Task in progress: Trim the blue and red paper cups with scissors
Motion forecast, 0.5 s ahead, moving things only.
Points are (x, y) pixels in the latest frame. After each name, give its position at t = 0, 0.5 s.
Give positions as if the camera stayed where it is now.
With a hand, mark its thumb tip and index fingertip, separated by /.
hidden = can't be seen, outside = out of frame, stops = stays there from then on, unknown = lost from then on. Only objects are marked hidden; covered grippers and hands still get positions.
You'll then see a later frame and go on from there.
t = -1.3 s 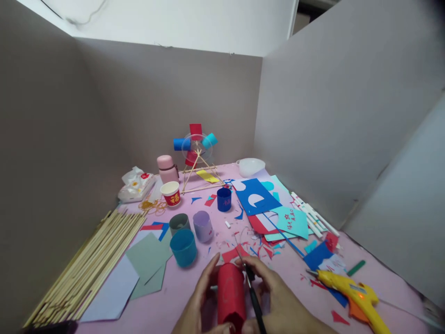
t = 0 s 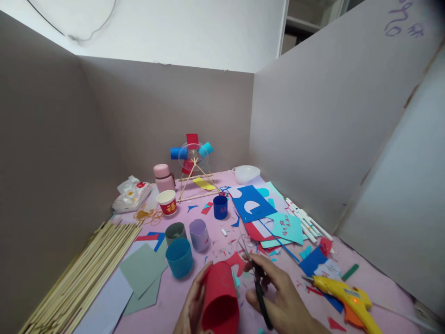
right hand: (247, 296)/(242, 261) (253, 305)/(238, 273)

